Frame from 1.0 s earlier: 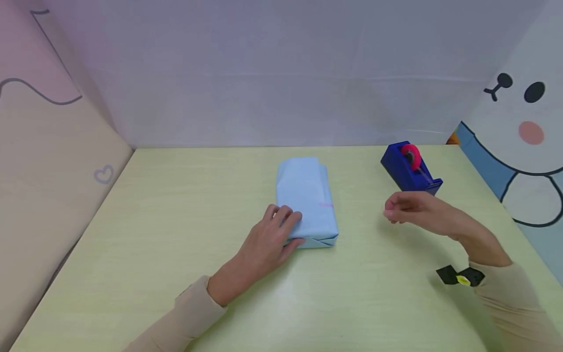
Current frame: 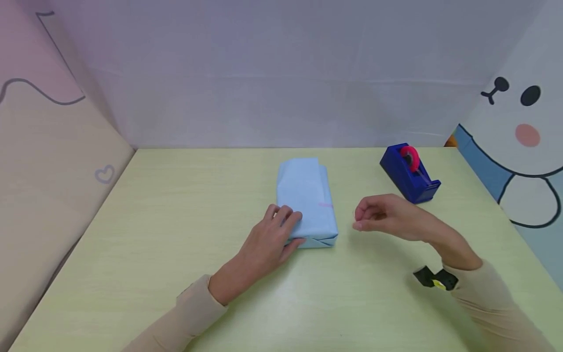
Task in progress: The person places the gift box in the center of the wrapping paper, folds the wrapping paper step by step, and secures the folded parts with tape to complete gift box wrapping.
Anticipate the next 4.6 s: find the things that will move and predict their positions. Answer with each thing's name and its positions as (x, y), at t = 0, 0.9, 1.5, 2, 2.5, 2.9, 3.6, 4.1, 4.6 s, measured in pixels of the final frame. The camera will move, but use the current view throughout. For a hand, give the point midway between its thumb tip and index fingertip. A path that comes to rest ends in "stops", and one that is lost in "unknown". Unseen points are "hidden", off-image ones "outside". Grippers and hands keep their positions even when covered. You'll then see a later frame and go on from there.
small strip of translucent pink tape: (355, 222) (324, 240) (313, 246) hidden hidden hidden (312, 235) (313, 232) (315, 226)
right hand: (356, 226) (325, 246) (316, 258) (312, 249) (310, 241) (309, 236) (313, 236) (315, 230) (318, 232)

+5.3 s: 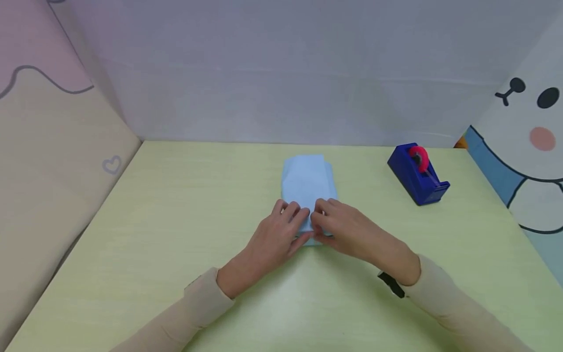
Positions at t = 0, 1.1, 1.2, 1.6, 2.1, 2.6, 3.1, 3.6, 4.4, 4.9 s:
left hand: (308, 225) (304, 228) (304, 228) (304, 228) (305, 228) (305, 228) (305, 228) (305, 226) (289, 208) (290, 207)
right hand: (316, 235) (317, 229) (317, 228) (316, 226) (316, 227) (316, 224) (318, 230) (315, 232) (329, 212) (330, 208)

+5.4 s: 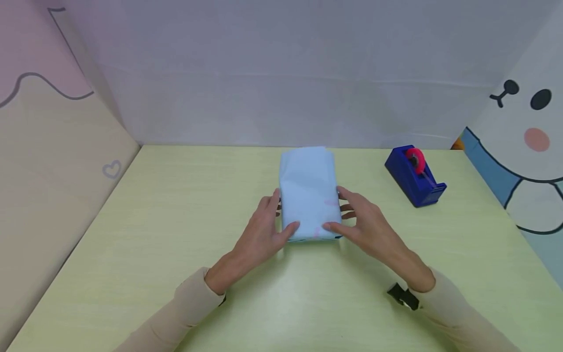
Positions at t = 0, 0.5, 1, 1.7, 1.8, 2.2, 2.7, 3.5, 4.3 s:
left hand: (287, 206) (288, 205) (288, 204) (290, 202) (291, 202) (292, 195) (296, 198) (298, 195) (290, 189)
right hand: (330, 208) (330, 207) (335, 206) (336, 209) (336, 209) (336, 201) (333, 198) (336, 193) (344, 192)

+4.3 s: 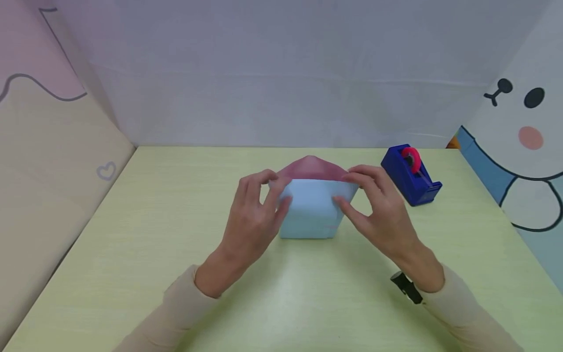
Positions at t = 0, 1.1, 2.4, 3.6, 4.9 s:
left hand: (286, 189) (304, 209) (303, 207) (296, 204) (294, 196)
right hand: (339, 192) (323, 206) (318, 208) (321, 209) (323, 205)

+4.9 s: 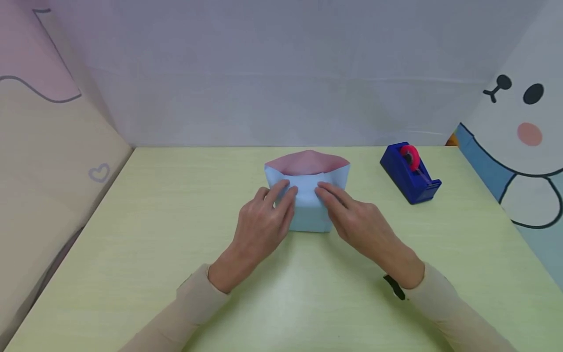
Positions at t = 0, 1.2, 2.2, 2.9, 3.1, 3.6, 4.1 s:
right hand: (321, 205) (317, 204) (316, 206) (335, 191) (335, 193) (328, 196) (326, 189)

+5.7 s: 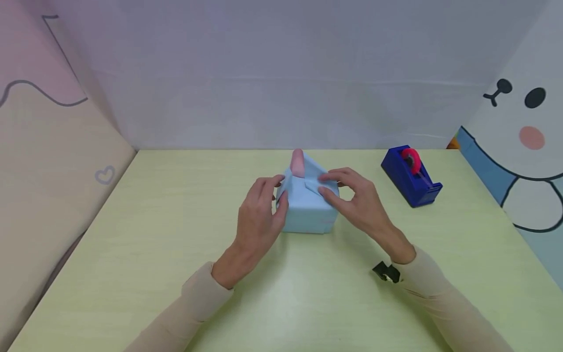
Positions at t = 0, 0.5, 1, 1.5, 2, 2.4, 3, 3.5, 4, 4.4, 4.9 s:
left hand: (283, 187) (294, 189) (298, 194) (294, 184) (300, 183) (302, 185) (312, 198) (309, 198) (294, 182) stops
right hand: (320, 187) (319, 186) (319, 186) (319, 187) (318, 184) (316, 181) (315, 178) (311, 166) (307, 172) (306, 182) (309, 191)

